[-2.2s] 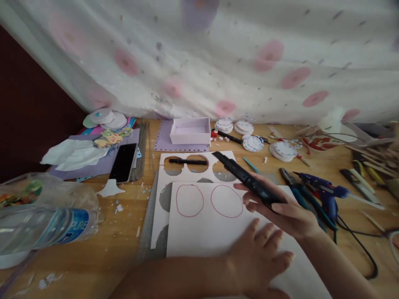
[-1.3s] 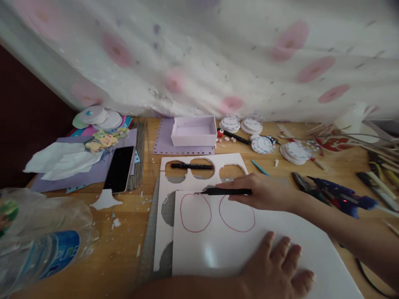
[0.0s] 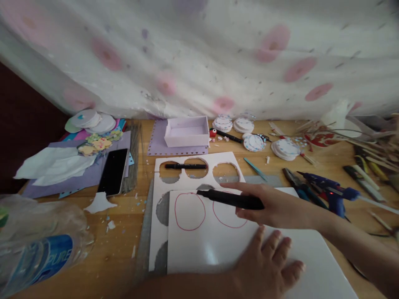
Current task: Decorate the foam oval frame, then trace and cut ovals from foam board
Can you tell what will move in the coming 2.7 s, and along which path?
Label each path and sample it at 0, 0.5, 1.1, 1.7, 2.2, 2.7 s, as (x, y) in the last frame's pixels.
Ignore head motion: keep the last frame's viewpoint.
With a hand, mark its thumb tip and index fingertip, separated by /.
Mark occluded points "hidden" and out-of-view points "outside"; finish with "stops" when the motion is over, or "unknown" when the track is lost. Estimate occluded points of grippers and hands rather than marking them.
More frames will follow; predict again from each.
black utility knife: (229, 199) (235, 215) (236, 222) (235, 226) (235, 231) (249, 243)
left hand: outside/(301, 261) outside/(293, 266) outside/(297, 255) outside/(299, 252) outside/(302, 255) unknown
right hand: (239, 211)/(220, 188) (214, 208)/(210, 200) (216, 209)/(210, 205) (214, 212)/(207, 210) (214, 214)/(208, 214) (223, 221)/(217, 214)

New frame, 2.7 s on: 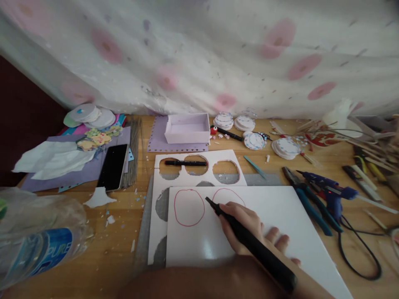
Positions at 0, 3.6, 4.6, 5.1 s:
black utility knife: (248, 239) (322, 258) (238, 189) (250, 194)
right hand: (223, 217)/(217, 211) (286, 239)/(275, 209) (222, 196)/(218, 198) (226, 191)/(225, 193)

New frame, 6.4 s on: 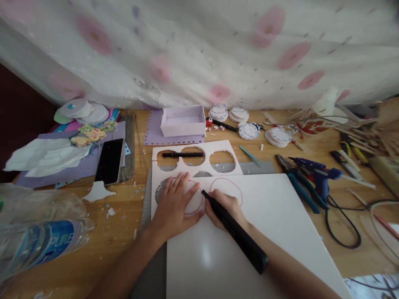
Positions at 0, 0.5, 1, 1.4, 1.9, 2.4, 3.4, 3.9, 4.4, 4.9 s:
black utility knife: (234, 228) (233, 231) (233, 234) (249, 223) (260, 219) (265, 213) (247, 196) (236, 187) (236, 188) (235, 190)
white foam board with red traced ovals: (240, 236) (240, 236) (240, 236) (240, 236) (240, 236) (251, 241) (244, 236) stops
left hand: (200, 209)/(200, 185) (199, 209)/(199, 185) (199, 209)/(199, 186) (199, 211)/(199, 186) (207, 212)/(206, 188) (207, 220)/(207, 185) (203, 220)/(192, 175) unknown
right hand: (207, 203)/(209, 205) (206, 205)/(213, 211) (206, 208)/(214, 210) (215, 206)/(221, 210) (227, 208)/(232, 209) (231, 203)/(235, 199) (218, 200)/(218, 190) (212, 200)/(214, 196) (211, 202)/(213, 198) (208, 206)/(210, 198)

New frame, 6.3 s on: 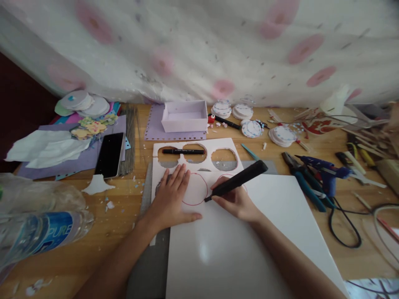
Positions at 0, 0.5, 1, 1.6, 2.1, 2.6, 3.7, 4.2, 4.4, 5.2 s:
black utility knife: (237, 181) (234, 174) (258, 180) (249, 234) (244, 230) (236, 237) (254, 221) (247, 201) (240, 201) (235, 202)
right hand: (211, 196)/(213, 191) (211, 192)/(212, 187) (227, 180)/(229, 179) (216, 199)/(222, 199) (213, 199)/(220, 203) (211, 204)/(219, 214) (217, 199)/(225, 203) (216, 200)/(213, 193) (208, 208)/(214, 202) (205, 209)/(210, 205)

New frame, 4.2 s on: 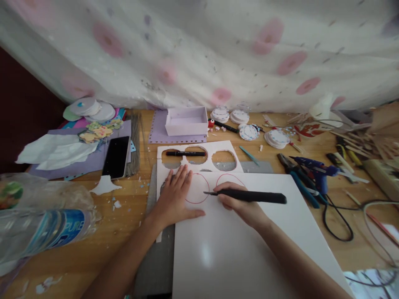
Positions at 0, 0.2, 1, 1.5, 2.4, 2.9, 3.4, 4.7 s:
black utility knife: (246, 196) (240, 196) (235, 197) (236, 194) (251, 181) (234, 200) (234, 201) (237, 200)
right hand: (218, 196)/(215, 190) (212, 203)/(217, 198) (208, 205)/(213, 201) (211, 201)/(218, 198) (221, 187)/(228, 187) (202, 196)/(209, 200) (201, 198)/(209, 201) (206, 200)/(217, 202)

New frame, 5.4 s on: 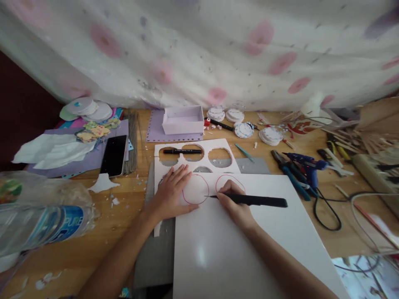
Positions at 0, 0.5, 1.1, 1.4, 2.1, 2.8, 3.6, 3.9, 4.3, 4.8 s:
black utility knife: (247, 200) (246, 199) (243, 205) (248, 190) (230, 216) (228, 226) (232, 219) (236, 217) (246, 208) (230, 234)
white foam board with red traced ovals: (244, 232) (244, 230) (244, 230) (244, 230) (244, 230) (244, 230) (244, 230) (244, 230) (244, 230) (248, 224)
left hand: (198, 207)/(194, 174) (195, 217)/(196, 179) stops
right hand: (218, 192)/(225, 196) (214, 201)/(221, 201) (211, 206)/(217, 203) (218, 193)/(222, 196) (202, 211)/(203, 203) (200, 212)/(198, 215) (206, 212)/(206, 216) (208, 212)/(212, 216) (219, 206)/(216, 208) (200, 212)/(203, 204)

